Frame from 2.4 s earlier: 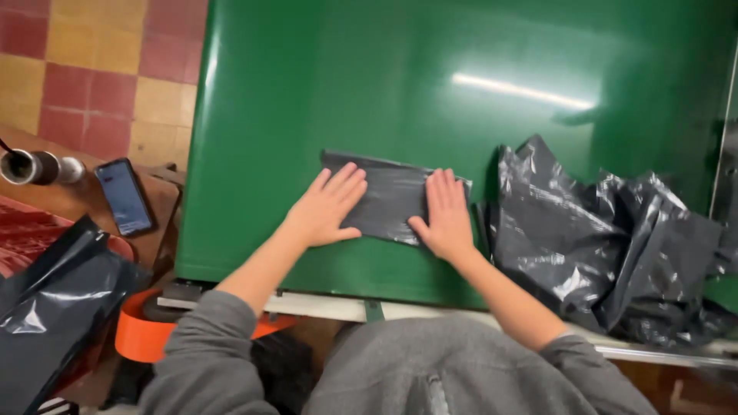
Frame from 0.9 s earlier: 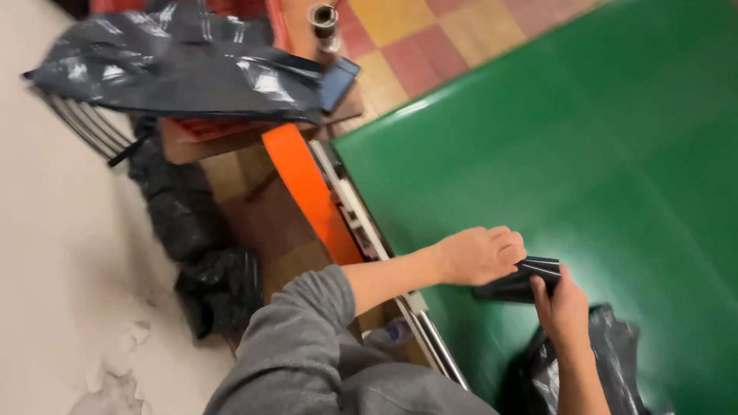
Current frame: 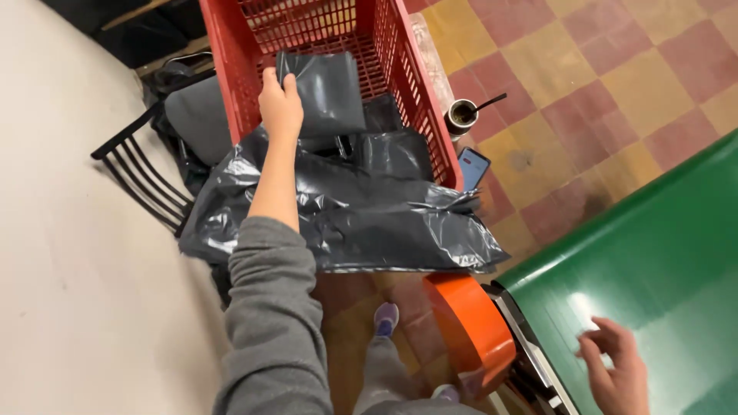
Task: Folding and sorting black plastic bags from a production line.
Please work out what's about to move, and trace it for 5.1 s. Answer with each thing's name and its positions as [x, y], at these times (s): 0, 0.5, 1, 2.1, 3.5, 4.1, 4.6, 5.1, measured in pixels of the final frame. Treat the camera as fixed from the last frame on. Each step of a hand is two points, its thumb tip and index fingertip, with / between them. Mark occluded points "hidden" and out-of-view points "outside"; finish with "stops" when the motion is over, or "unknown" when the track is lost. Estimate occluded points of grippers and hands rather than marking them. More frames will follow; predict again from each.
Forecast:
folded black plastic bag: [321, 95] [186, 96] stops
crumpled black plastic bag: outside outside outside outside outside [419, 373] hidden hidden
left hand: [289, 76]/[278, 67] [304, 85]/[282, 69] unknown
right hand: [586, 342]/[598, 322] outside outside outside outside outside/[474, 404] unknown

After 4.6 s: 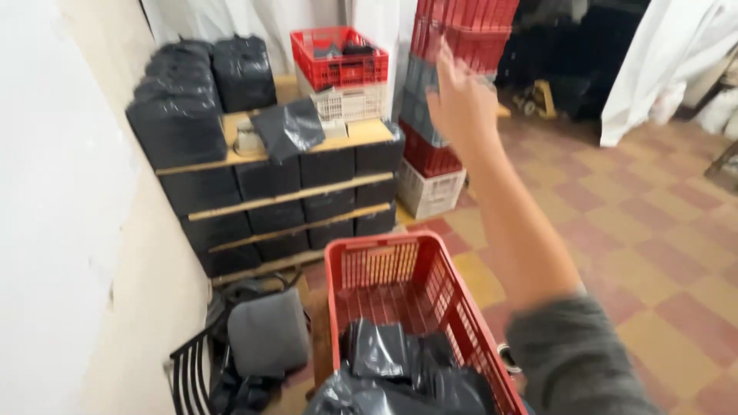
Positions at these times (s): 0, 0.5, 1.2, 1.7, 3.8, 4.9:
right hand: [435, 89]/[451, 49] [564, 378]/[554, 344] outside unknown

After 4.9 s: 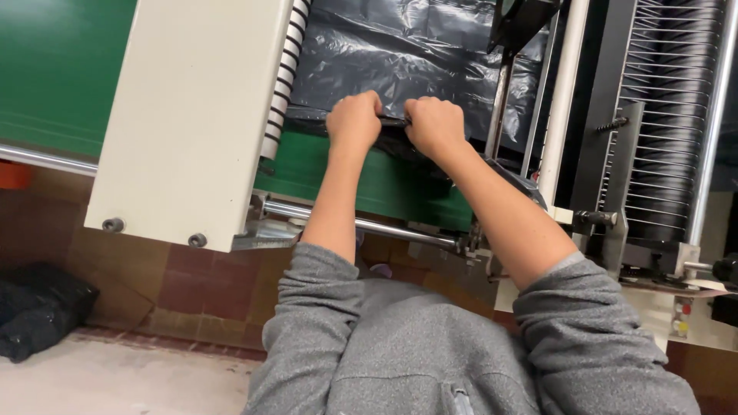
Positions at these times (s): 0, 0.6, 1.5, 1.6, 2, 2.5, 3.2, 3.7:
wad of black plastic bags: [421, 144] [417, 145] [509, 106] [525, 88] [572, 195] [461, 357] outside hidden
left hand: [369, 112]/[376, 111] [379, 107]/[380, 96] [389, 94]/[390, 77] [408, 95]/[403, 74] [426, 224]/[438, 202] [361, 277]/[379, 267] [382, 130]/[397, 104] [319, 132]/[317, 121]
right hand: [413, 126]/[413, 120] [408, 124]/[409, 117] outside/[585, 3] outside [508, 233]/[531, 217] [534, 401]/[504, 351] outside [637, 326]/[662, 316]

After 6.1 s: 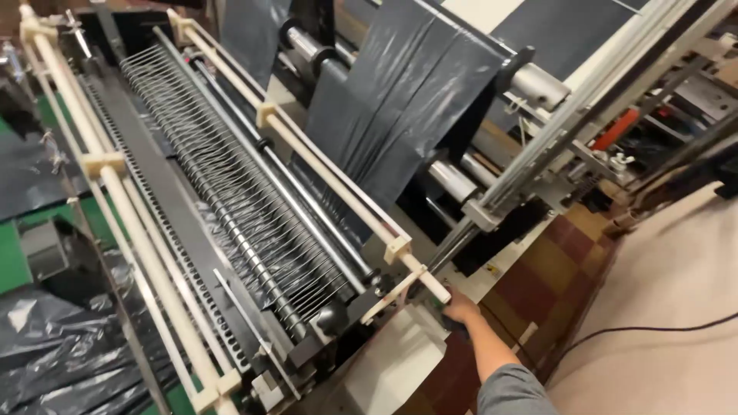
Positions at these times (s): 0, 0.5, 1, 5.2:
wad of black plastic bags: [454, 324] [458, 324] [458, 286] [453, 302]
right hand: [443, 310]/[446, 286] [447, 313]/[453, 292] [446, 280]/[445, 263] [443, 291]/[450, 267]

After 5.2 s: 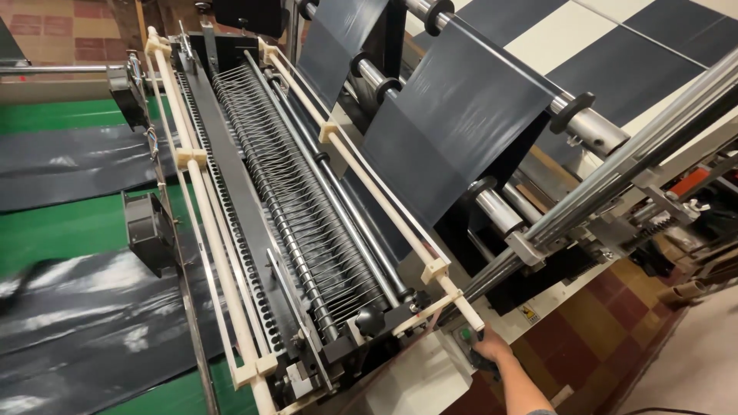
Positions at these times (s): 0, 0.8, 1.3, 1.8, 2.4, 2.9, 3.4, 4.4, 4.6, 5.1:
wad of black plastic bags: [483, 360] [491, 356] [497, 299] [413, 401] outside hidden hidden hidden hidden outside
twisted black plastic bag: hidden hidden hidden hidden hidden hidden outside outside [116, 333] outside
right hand: [473, 346]/[482, 320] [476, 338]/[477, 322] [476, 285]/[482, 273] unknown

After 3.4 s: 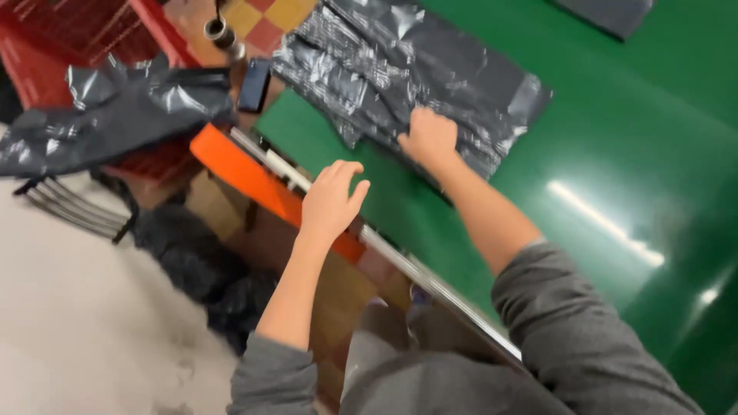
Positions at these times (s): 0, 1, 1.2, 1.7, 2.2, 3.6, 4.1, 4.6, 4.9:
twisted black plastic bag: [386, 98] [682, 182] [627, 305] [650, 207] stops
flat black plastic bag: hidden [455, 87] [455, 89] [454, 89] [455, 93] [475, 139] [510, 113] [544, 89] [527, 82]
stack of black plastic bags: [421, 75] [421, 75] [421, 75] [421, 75] [454, 95] [441, 158] stops
left hand: [367, 183]/[360, 171] [422, 138]/[427, 125] [419, 127]/[427, 125] [422, 131]/[426, 123] [405, 141]/[417, 138] [407, 164]/[423, 145] unknown
right hand: [403, 135]/[418, 121] [696, 239]/[704, 232] [649, 368]/[668, 375] [538, 237]/[576, 212] [491, 209]/[490, 196] [539, 257]/[544, 248] unknown

